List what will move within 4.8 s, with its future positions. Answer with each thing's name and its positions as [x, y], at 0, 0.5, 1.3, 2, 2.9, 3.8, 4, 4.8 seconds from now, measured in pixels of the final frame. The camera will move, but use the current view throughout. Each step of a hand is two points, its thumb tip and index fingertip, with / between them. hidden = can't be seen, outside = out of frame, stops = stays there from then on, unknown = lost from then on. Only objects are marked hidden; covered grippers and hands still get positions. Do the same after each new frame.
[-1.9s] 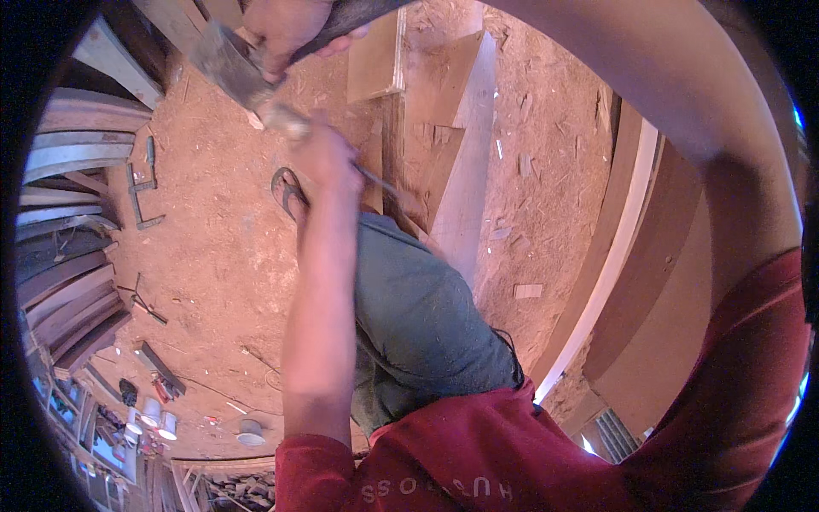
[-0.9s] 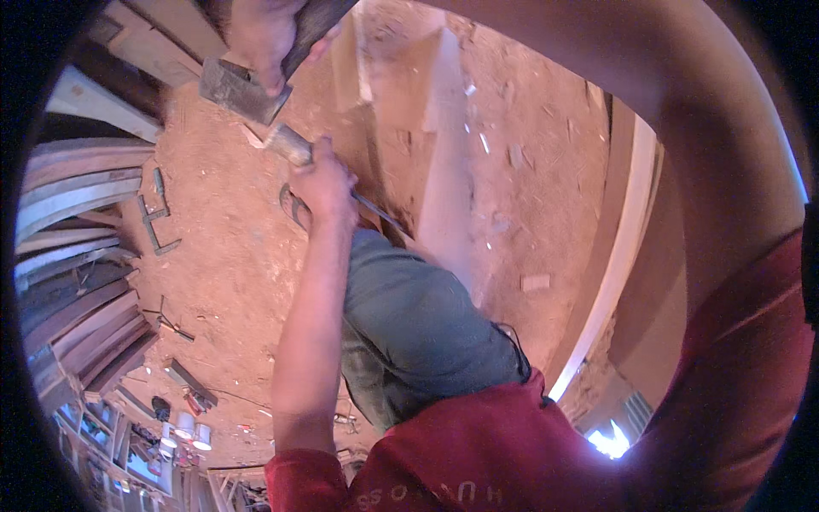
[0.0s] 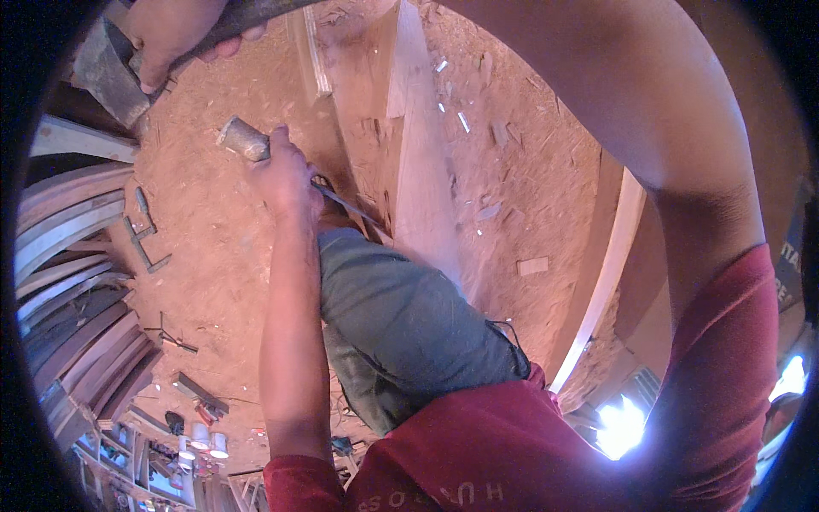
metal-headed hatchet with dark handle: [141, 64] [208, 114] [633, 200] [700, 400] [651, 307] [601, 331] [618, 311] [625, 335]
wooden-handled chisel: [288, 173] [291, 184] [487, 278] [456, 257] [461, 201] [449, 258] [444, 224] [450, 241]
left hand: [282, 126]/[280, 144] [284, 143]/[281, 156] [553, 282]/[529, 263] [509, 283]/[489, 254] [509, 228]/[512, 180] [485, 278]/[468, 255] [494, 242]/[477, 213] [495, 258]/[472, 231]
right hand: [168, 127]/[165, 91] [162, 136]/[155, 99] [625, 217]/[613, 205] [621, 379]/[641, 334] [613, 329]/[617, 300] [563, 339]/[568, 319] [576, 331]/[581, 308] [568, 334]/[573, 312]

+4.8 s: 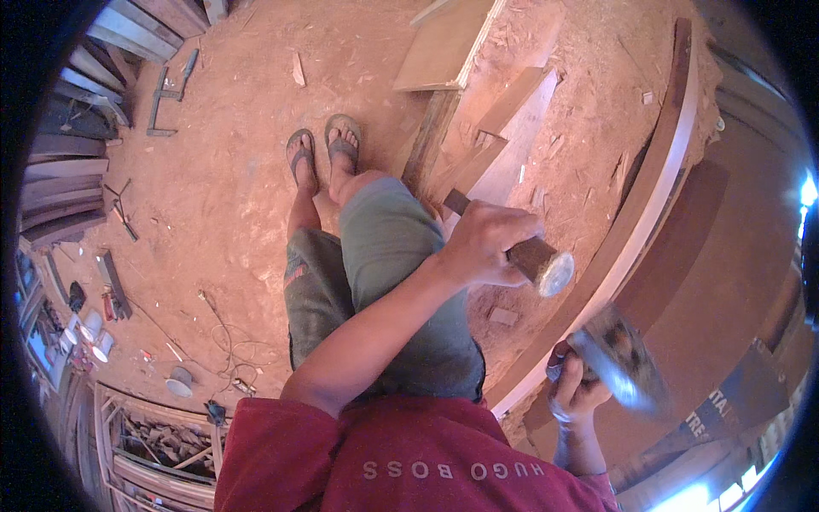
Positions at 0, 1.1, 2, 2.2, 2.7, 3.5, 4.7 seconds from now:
metal-headed hatchet with dark handle: [604, 362] [666, 271] [127, 139] [210, 99] [306, 85] [539, 297] [487, 329]
wooden-handled chisel: [505, 241] [390, 88] [413, 115] [420, 111] [442, 119] [182, 298] [387, 397]
left hand: [530, 270]/[529, 241] [385, 56]/[388, 62] [393, 89]/[392, 90] [405, 90]/[403, 90] [414, 92]/[412, 91] [190, 292]/[173, 282] [400, 403]/[399, 386]
right hand: [560, 351]/[569, 334] [637, 272]/[641, 260] [182, 86]/[194, 53] [230, 82]/[237, 56] [336, 88]/[342, 69] [536, 284]/[529, 286] [478, 335]/[483, 326]

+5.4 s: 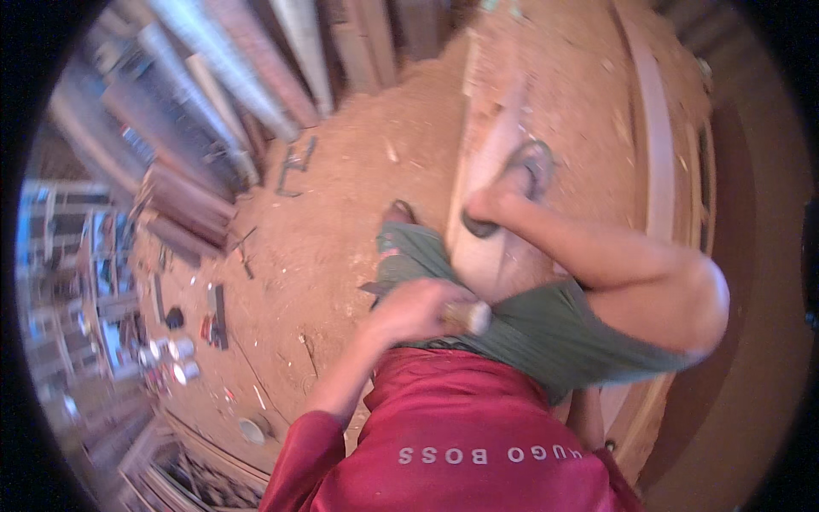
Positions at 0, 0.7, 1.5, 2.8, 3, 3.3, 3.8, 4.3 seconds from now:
metal-headed hatchet with dark handle: [572, 285] [585, 247] hidden [597, 121] [553, 149] [548, 150] stops
wooden-handled chisel: [435, 307] [464, 152] [419, 130] [503, 54] stops
left hand: [453, 331]/[471, 300] [484, 162]/[476, 147] [435, 134]/[428, 131] [517, 52]/[510, 50] [518, 57]/[511, 55] [516, 55]/[510, 54] [517, 52]/[513, 51] [519, 52]/[516, 49]
right hand: [585, 289]/[593, 281] [498, 198]/[507, 188] [578, 242]/[580, 247] [591, 107]/[588, 118] [540, 135]/[540, 143] [532, 138]/[533, 147] stops

